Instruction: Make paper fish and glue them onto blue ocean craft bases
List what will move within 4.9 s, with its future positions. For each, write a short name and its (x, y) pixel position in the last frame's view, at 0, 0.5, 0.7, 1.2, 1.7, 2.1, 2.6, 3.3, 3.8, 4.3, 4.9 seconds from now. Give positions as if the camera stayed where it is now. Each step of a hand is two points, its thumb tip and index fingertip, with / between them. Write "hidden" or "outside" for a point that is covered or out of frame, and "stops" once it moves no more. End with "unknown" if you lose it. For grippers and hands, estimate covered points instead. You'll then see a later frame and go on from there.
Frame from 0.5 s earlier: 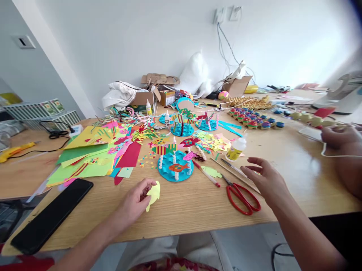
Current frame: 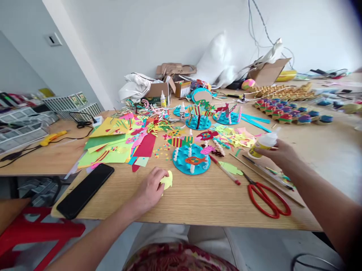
yellow polka-dot paper fish: (167, 181) (168, 182) (167, 182) (165, 184) (162, 183) (162, 183) (162, 183) (165, 185) (165, 186) stops
large glue bottle with yellow label: (265, 159) (261, 185) (245, 190) (219, 195) (194, 198) (198, 203) (216, 197) (181, 174) (172, 169) (167, 171) (167, 171)
left hand: (160, 183)/(169, 179) (163, 183)/(166, 186) (164, 185)/(166, 187) (157, 184)/(167, 181) (190, 200)/(192, 184) (189, 194)/(190, 184) (181, 194)/(193, 185) (154, 191)/(168, 188) stops

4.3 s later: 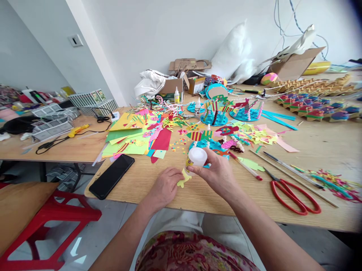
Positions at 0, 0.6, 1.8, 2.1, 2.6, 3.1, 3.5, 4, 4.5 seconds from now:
right hand: (186, 165)/(198, 163) (186, 163)/(196, 163) (184, 163)/(192, 161) (183, 165)/(192, 161) (186, 163)/(191, 157) (185, 164)/(191, 157) (186, 164)/(191, 158) (185, 167)/(194, 164) (185, 166)/(193, 161)

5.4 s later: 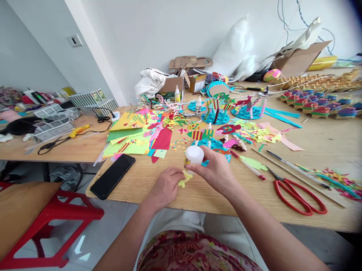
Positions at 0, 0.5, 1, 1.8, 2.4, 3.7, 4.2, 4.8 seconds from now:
large glue bottle with yellow label: (193, 158) (190, 160) (194, 159) (211, 158) (220, 174) (232, 175) (231, 186) (272, 203)
left hand: (176, 181)/(187, 180) (175, 181)/(187, 180) (176, 181)/(188, 180) (174, 182)/(187, 181) (170, 186)/(187, 183) (171, 184)/(187, 181) (234, 210)/(223, 177) (274, 218)/(271, 192)
right hand: (184, 165)/(191, 157) (184, 166)/(193, 163) (185, 166)/(194, 161) (203, 163)/(210, 155) (215, 178)/(222, 169) (233, 179)/(243, 171) (245, 188)/(243, 182) (288, 228)/(287, 198)

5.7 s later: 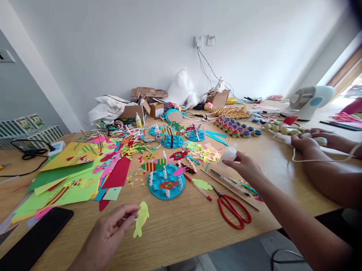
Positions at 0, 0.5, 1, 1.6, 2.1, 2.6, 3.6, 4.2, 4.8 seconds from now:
yellow polka-dot paper fish: (141, 218) (141, 218) (141, 218) (141, 218) (141, 218) (137, 227) (175, 229) (181, 202) (167, 141)
left hand: (137, 217)/(142, 213) (137, 203)/(141, 202) (139, 205)/(145, 203) (140, 205)/(144, 205) (138, 207)/(143, 207) (137, 212)/(139, 213) (161, 220)/(163, 229) (166, 199)/(171, 204) (149, 136)/(151, 139)

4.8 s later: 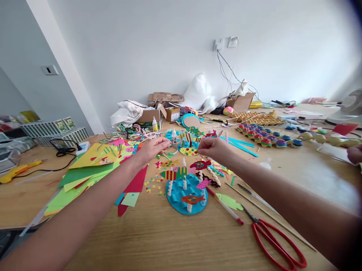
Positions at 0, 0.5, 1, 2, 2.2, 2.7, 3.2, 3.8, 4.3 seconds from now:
yellow polka-dot paper fish: (188, 148) (183, 157) (187, 156) (188, 158) stops
left hand: (171, 142)/(172, 145) (184, 152)/(183, 152) (186, 163)/(185, 159) stops
right hand: (198, 151)/(200, 153) (191, 158)/(192, 159) (191, 158)/(192, 160) (190, 158)/(191, 159) (189, 159)/(190, 159) (191, 158)/(190, 159) (192, 158)/(191, 158) stops

